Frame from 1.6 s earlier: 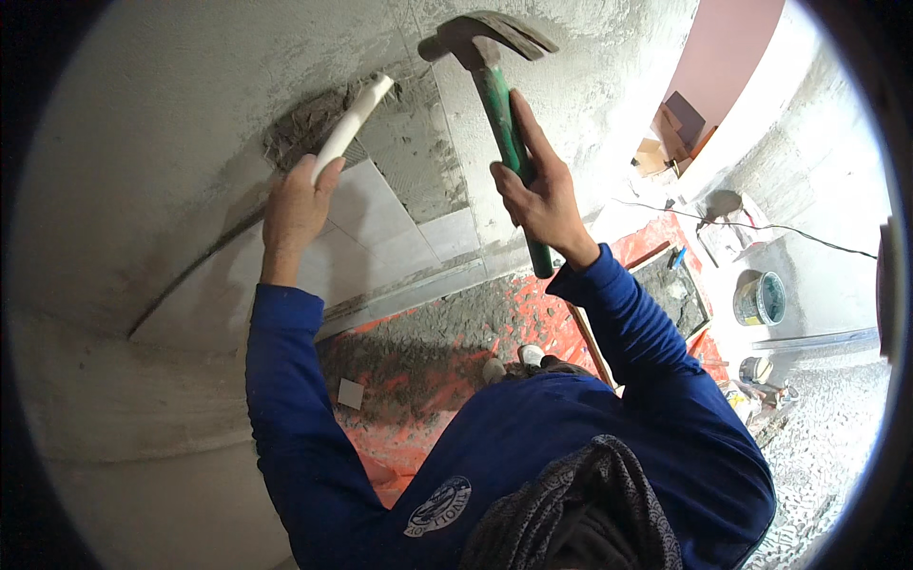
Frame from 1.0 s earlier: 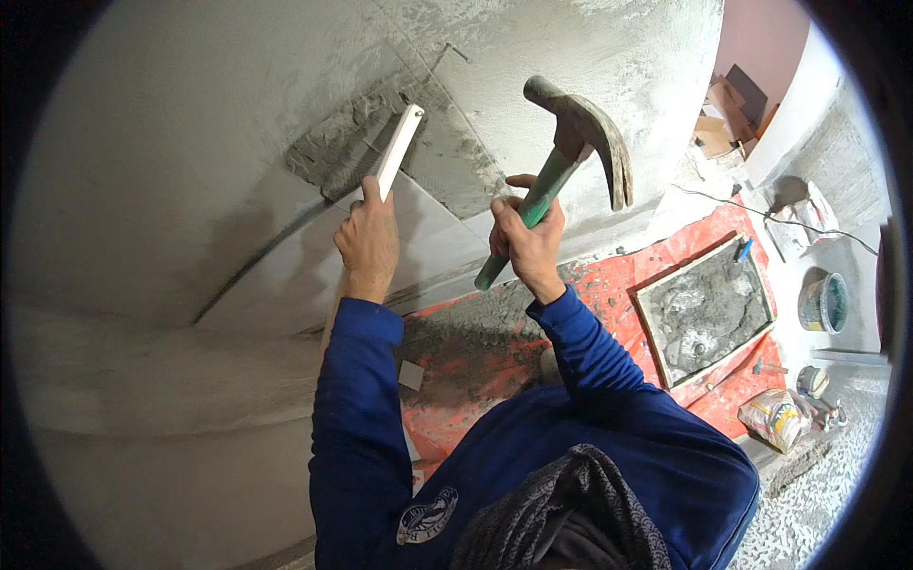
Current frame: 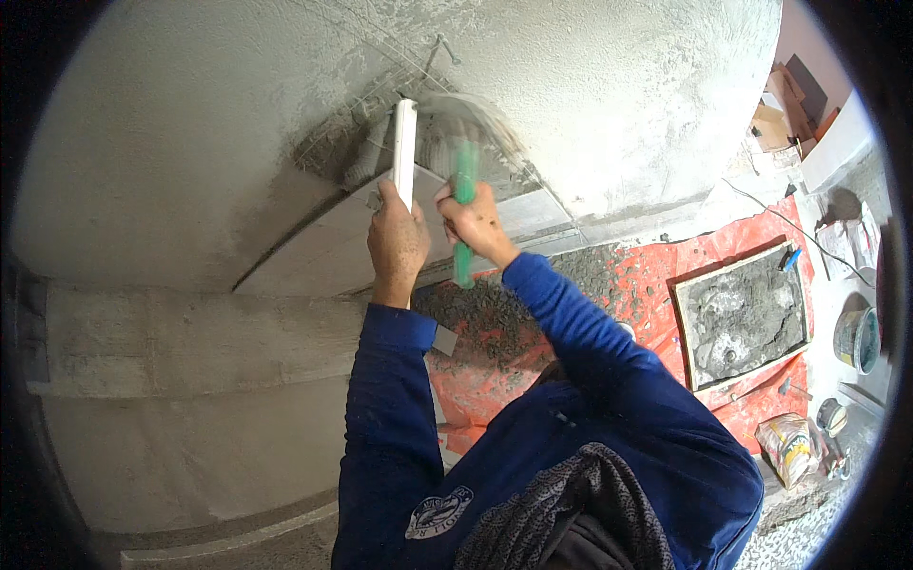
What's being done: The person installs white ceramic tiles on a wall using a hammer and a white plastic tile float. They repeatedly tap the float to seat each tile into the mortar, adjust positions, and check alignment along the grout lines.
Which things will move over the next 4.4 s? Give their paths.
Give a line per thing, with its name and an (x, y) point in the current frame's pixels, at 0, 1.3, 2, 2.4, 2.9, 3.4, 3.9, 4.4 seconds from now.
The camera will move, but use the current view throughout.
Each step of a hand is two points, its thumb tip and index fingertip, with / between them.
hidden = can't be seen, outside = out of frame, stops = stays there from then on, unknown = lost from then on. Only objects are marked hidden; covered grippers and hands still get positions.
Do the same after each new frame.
green-handled claw hammer: (465, 168) (530, 151) (575, 134) (522, 143) (581, 165) (548, 156) (594, 173) (582, 159)
white plastic pipe: (402, 185) (461, 178) (470, 178) (472, 179) (450, 168) (447, 169) (463, 176) (463, 177)
left hand: (411, 206)/(394, 193) (473, 180)/(458, 186) (484, 176)/(466, 186) (485, 180)/(467, 185) (465, 176)/(451, 181) (459, 175)/(447, 179) (473, 188)/(463, 191) (471, 185)/(468, 190)
right hand: (454, 190)/(454, 191) (512, 195)/(511, 192) (529, 173)/(528, 170) (521, 183)/(521, 181) (550, 211)/(551, 208) (502, 186)/(502, 185) (551, 209)/(548, 204) (530, 183)/(528, 180)

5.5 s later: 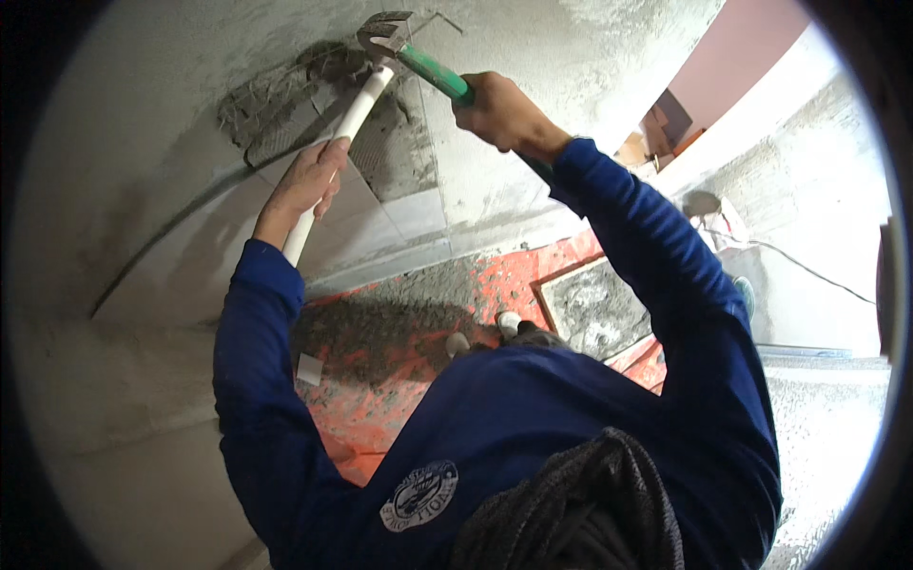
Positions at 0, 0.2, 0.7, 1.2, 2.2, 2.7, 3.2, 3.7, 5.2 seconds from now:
green-handled claw hammer: (445, 80) (447, 87) (435, 74) (446, 100) (442, 99) (443, 97) (490, 85) (481, 76) (442, 93)
white plastic pipe: (338, 145) (335, 144) (325, 139) (333, 131) (330, 158) (333, 160) (374, 166) (364, 165) (350, 167)
left hand: (348, 139)/(339, 170) (342, 136)/(331, 169) (335, 131)/(323, 161) (344, 133)/(326, 136) (341, 156)/(322, 165) (346, 160)/(330, 174) (383, 162)/(379, 186) (376, 160)/(365, 180) (367, 160)/(349, 185)
right hand: (457, 115)/(457, 113) (457, 124)/(457, 121) (448, 114)/(448, 108) (458, 137)/(460, 133) (471, 136)/(456, 127) (459, 127)/(458, 128) (481, 120)/(470, 114) (474, 96)/(470, 97) (439, 97)/(449, 120)

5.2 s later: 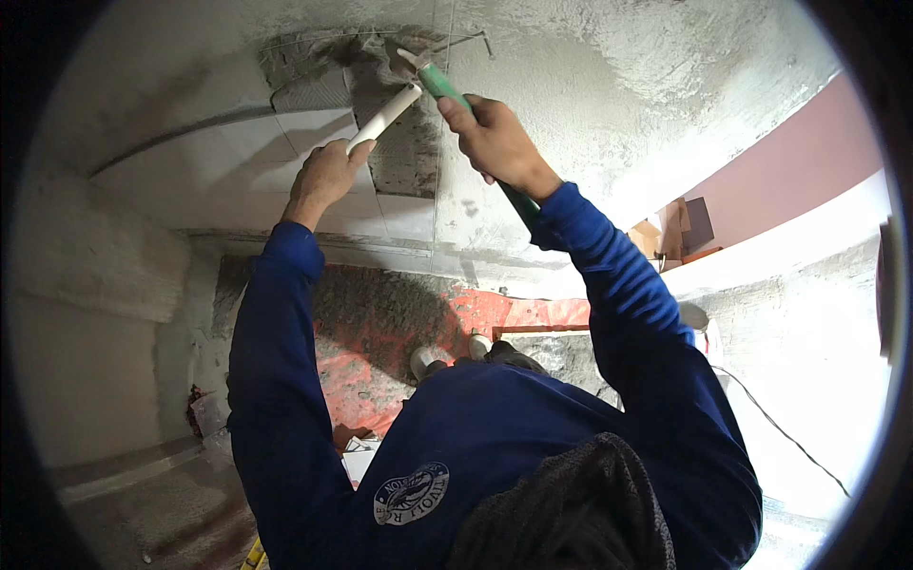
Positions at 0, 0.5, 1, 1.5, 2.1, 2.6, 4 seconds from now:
green-handled claw hammer: (455, 105) (477, 114) (467, 129) (470, 120) (462, 141) (460, 127) (510, 161)
white plastic pipe: (355, 144) (350, 149) (351, 152) (351, 161) (349, 165) (347, 170) (380, 198)
left hand: (371, 144)/(349, 160) (368, 147)/(346, 156) (368, 151)/(343, 165) (370, 161)/(344, 174) (368, 165)/(341, 174) (368, 165)/(338, 179) (388, 198)/(379, 216)
right hand: (446, 107)/(454, 134) (462, 115)/(472, 143) (456, 132)/(466, 162) (468, 127)/(461, 153) (451, 140)/(466, 171) (454, 125)/(465, 157) (492, 182)/(498, 183)

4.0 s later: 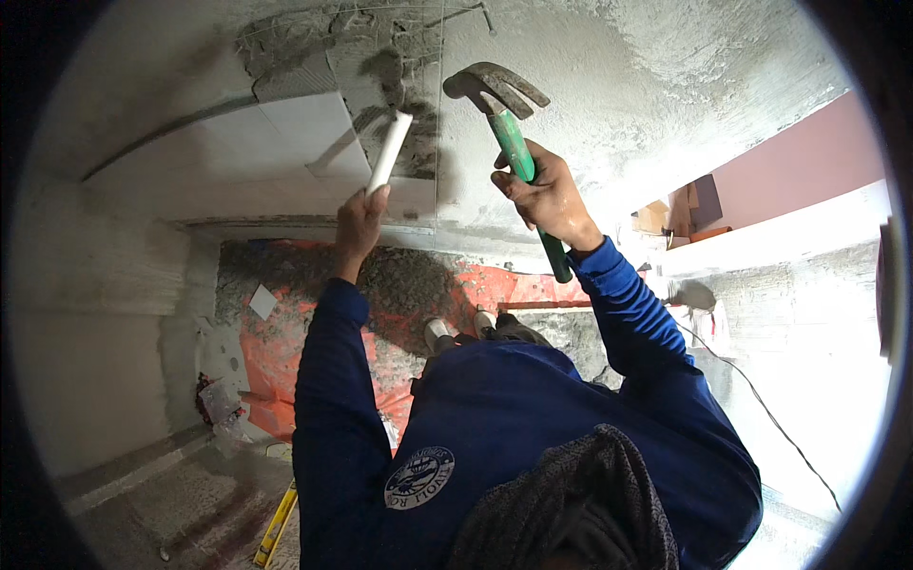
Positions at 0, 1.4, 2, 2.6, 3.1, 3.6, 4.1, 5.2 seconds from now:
green-handled claw hammer: (515, 150) (498, 202) (580, 211) (466, 161) (456, 139) (482, 143) (477, 160) (474, 182)
white plastic pipe: (377, 185) (387, 204) (402, 185) (400, 188) (396, 183) (366, 176) (398, 185) (392, 227)
left hand: (385, 186)/(376, 203) (400, 204)/(382, 209) (412, 185)/(396, 196) (414, 186)/(402, 200) (407, 185)/(398, 200) (373, 175)/(367, 204) (411, 185)/(397, 204) (405, 213)/(390, 219)
right hand: (496, 173)/(503, 173) (482, 223)/(479, 218) (512, 198)/(511, 185) (456, 176)/(460, 171) (455, 168)/(457, 165) (472, 173)/(470, 165) (463, 161)/(461, 158) (466, 204)/(471, 207)

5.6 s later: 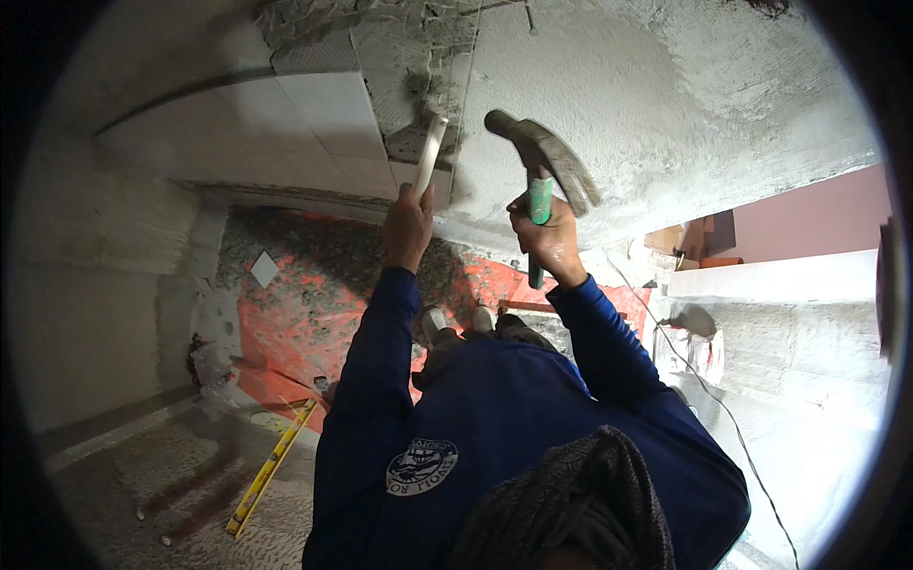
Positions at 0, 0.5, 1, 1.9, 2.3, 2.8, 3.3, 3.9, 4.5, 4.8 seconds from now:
green-handled claw hammer: (539, 197) (481, 162) (461, 167) (551, 345) (525, 345) (510, 355) (495, 371) (484, 384) (488, 326) (490, 287)
white plastic pipe: (419, 188) (415, 184) (405, 185) (365, 416) (360, 390) (329, 395) (318, 359) (304, 368) (344, 367) (330, 374)
left hand: (430, 187)/(416, 199) (427, 184)/(417, 197) (418, 183)/(409, 206) (376, 421)/(374, 427) (377, 391)/(375, 394) (347, 396)/(343, 400) (332, 370)/(327, 373) (311, 366)/(308, 365) (346, 376)/(343, 375) (335, 382)/(335, 381)
right hand: (514, 215)/(513, 211) (467, 178)/(469, 170) (462, 192)/(466, 187) (552, 363)/(551, 368) (526, 363)/(529, 364) (512, 371)/(512, 373) (489, 383)/(492, 387) (479, 394)/(483, 396) (490, 365)/(499, 362) (491, 308)/(496, 310)

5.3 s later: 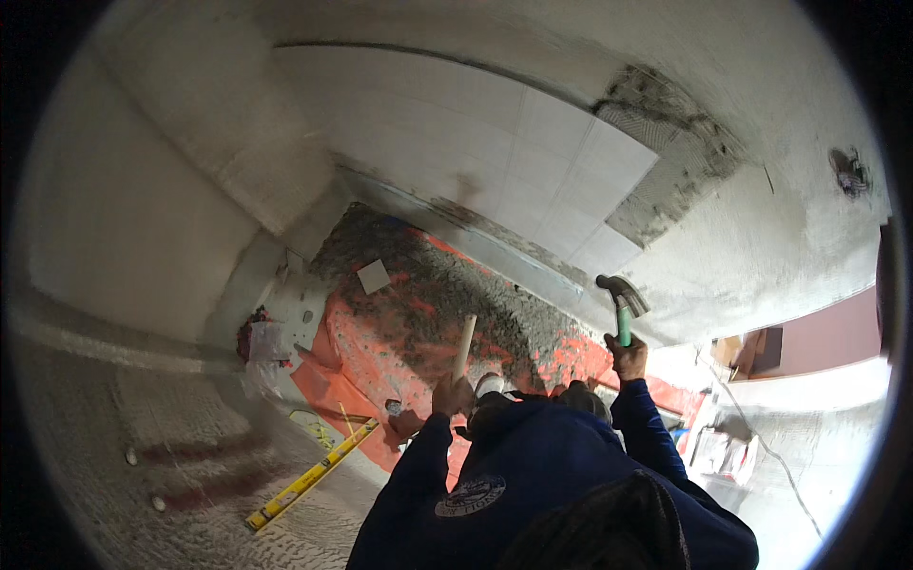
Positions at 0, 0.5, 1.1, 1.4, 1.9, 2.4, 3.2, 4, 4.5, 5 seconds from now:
green-handled claw hammer: (623, 322) (652, 387) (669, 358) (663, 347) (676, 358) (699, 391) (759, 330) (763, 335) (769, 334) (758, 330)
white plastic pipe: (459, 368) (503, 353) (539, 382) (547, 385) (553, 354) (588, 327) (574, 338) hidden hidden (569, 347)
left hand: (464, 378)/(456, 375) (511, 359)/(497, 357) (551, 400)/(533, 400) (559, 398)/(543, 400) (550, 365)/(540, 365) (587, 338)/(578, 333) (576, 355)/(560, 347) (585, 361)/(565, 356) (573, 365)/(554, 358) (578, 370)/(557, 364)
right hand: (608, 336)/(614, 343) (646, 391)/(653, 394) (668, 369)/(669, 372) (664, 357)/(663, 361) (676, 370)/(678, 364) (698, 389)/(700, 385) (758, 311)/(760, 316) (763, 312)/(754, 315) (767, 310)/(762, 319) (756, 313)/(755, 312)

